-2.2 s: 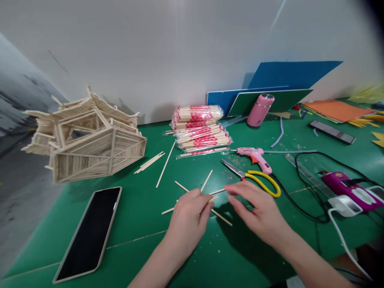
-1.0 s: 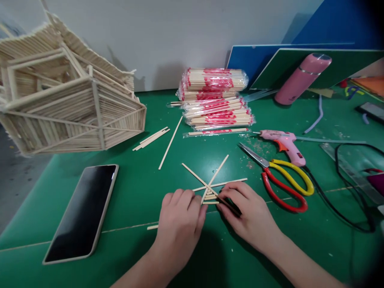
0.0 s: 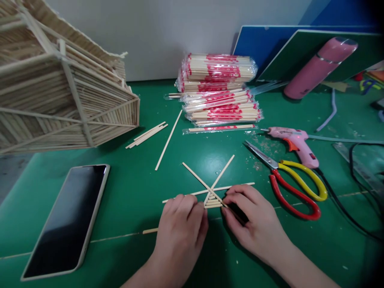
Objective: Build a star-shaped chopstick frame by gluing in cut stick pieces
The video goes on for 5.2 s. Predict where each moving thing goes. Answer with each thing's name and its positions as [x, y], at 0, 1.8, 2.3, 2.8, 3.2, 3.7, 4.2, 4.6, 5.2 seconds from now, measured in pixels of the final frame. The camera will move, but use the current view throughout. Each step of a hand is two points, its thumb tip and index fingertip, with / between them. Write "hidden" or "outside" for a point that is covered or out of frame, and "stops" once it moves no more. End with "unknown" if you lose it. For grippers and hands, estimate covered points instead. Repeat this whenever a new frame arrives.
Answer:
pink hot glue gun: [294, 141] [294, 141] [291, 139] [360, 116] outside [315, 172] [306, 183] [307, 170] [349, 201]
short cut chopstick piece: [214, 206] hidden hidden [215, 218] [217, 216] [240, 218] [253, 231] [256, 224] [220, 194]
left hand: [201, 212]/[205, 212] [205, 212]/[211, 211] [209, 216]/[212, 212] [216, 234]/[219, 241] [227, 224]/[215, 231] [252, 230]/[237, 226] [278, 261]/[257, 239] [271, 233]/[256, 225] [220, 200]/[221, 202]
right hand: [230, 208]/[224, 205] [318, 156]/[322, 148] [294, 153]/[297, 148] [346, 143]/[341, 143] [380, 182]/[365, 154] [286, 216]/[274, 181] [266, 234]/[267, 198] [267, 221]/[267, 192] [326, 231]/[306, 232]

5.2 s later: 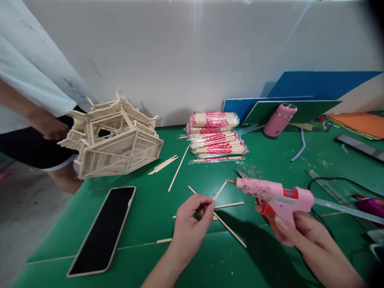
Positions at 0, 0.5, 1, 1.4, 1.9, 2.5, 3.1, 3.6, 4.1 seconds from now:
pink hot glue gun: [280, 201] [272, 214] stops
right hand: [276, 223]/[272, 231] [272, 235]/[264, 234] [273, 238]/[264, 237] [274, 237]/[266, 236] [275, 240]/[266, 237] [276, 239]/[268, 238] [276, 239]/[270, 240] [277, 238]/[271, 242] [277, 238]/[273, 243]

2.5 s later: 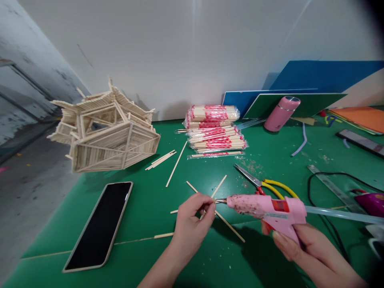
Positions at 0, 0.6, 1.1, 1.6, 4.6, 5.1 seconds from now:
short cut chopstick piece: [214, 202] [215, 201] [215, 201] [215, 201] [202, 196] [202, 196]
left hand: [212, 205]/[216, 209] [213, 205]/[217, 209] [213, 205]/[217, 210] [214, 205]/[218, 209] [201, 194]/[203, 197] [201, 194]/[203, 197]

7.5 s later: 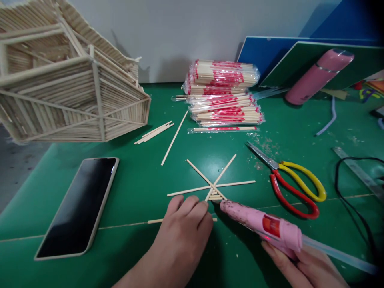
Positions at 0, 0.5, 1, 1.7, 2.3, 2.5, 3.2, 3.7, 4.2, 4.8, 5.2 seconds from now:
pink hot glue gun: [265, 225] [271, 226] [281, 221] [308, 147] [305, 154] stops
short cut chopstick piece: [213, 219] [213, 220] [213, 220] [216, 212] [218, 202] [219, 202] [221, 200] [215, 202] stops
left hand: [209, 222]/[211, 228] [209, 222]/[211, 229] [209, 221]/[211, 228] [206, 214]/[209, 220] [210, 204]/[211, 211] [211, 204]/[212, 211] [215, 201]/[213, 208] [207, 204]/[206, 207] [207, 202]/[206, 209] stops
right hand: [280, 255]/[259, 224] [280, 253]/[263, 228] [280, 247]/[271, 231] [310, 163]/[315, 159] [246, 201]/[240, 186] [240, 204]/[231, 190] [234, 208]/[226, 195] [230, 206]/[225, 193] stops

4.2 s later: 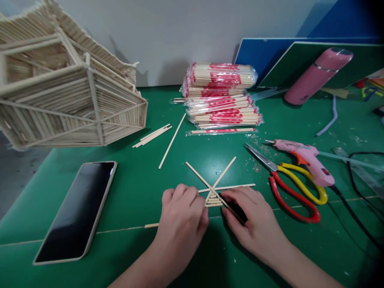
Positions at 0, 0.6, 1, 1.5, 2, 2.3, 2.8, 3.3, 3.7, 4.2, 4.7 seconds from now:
left hand: [204, 206]/[203, 213] [206, 204]/[204, 214] [204, 204]/[203, 214] [203, 205]/[201, 209] [178, 241]/[173, 255] [180, 233]/[179, 220] [206, 204]/[205, 210] [207, 205]/[205, 211] stops

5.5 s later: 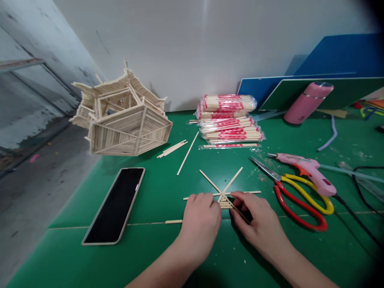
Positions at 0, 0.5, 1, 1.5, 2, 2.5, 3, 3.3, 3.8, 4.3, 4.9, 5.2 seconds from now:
pink hot glue gun: [307, 168] [307, 168] [307, 168] [307, 168] [307, 168] [307, 168] [307, 168] [307, 168] [307, 168] [307, 163] [333, 158] [333, 158]
left hand: [218, 208]/[216, 215] [218, 208]/[218, 208] [220, 206]/[217, 213] [219, 206]/[217, 213] [221, 206]/[217, 215] [183, 204]/[185, 203] [186, 229]/[190, 220] [183, 224]/[190, 223] [175, 224]/[179, 222] [205, 234]/[207, 222] [207, 228]/[208, 223] [183, 229]/[187, 221]
right hand: [235, 210]/[230, 196] [237, 210]/[233, 193] [237, 211]/[233, 191] [236, 209]/[233, 190] [236, 210]/[232, 190] [276, 192]/[275, 179] [305, 207]/[302, 193] [304, 204]/[304, 190] [319, 204]/[319, 194] [315, 176]/[317, 168] [286, 202]/[282, 194] [248, 220]/[247, 216]

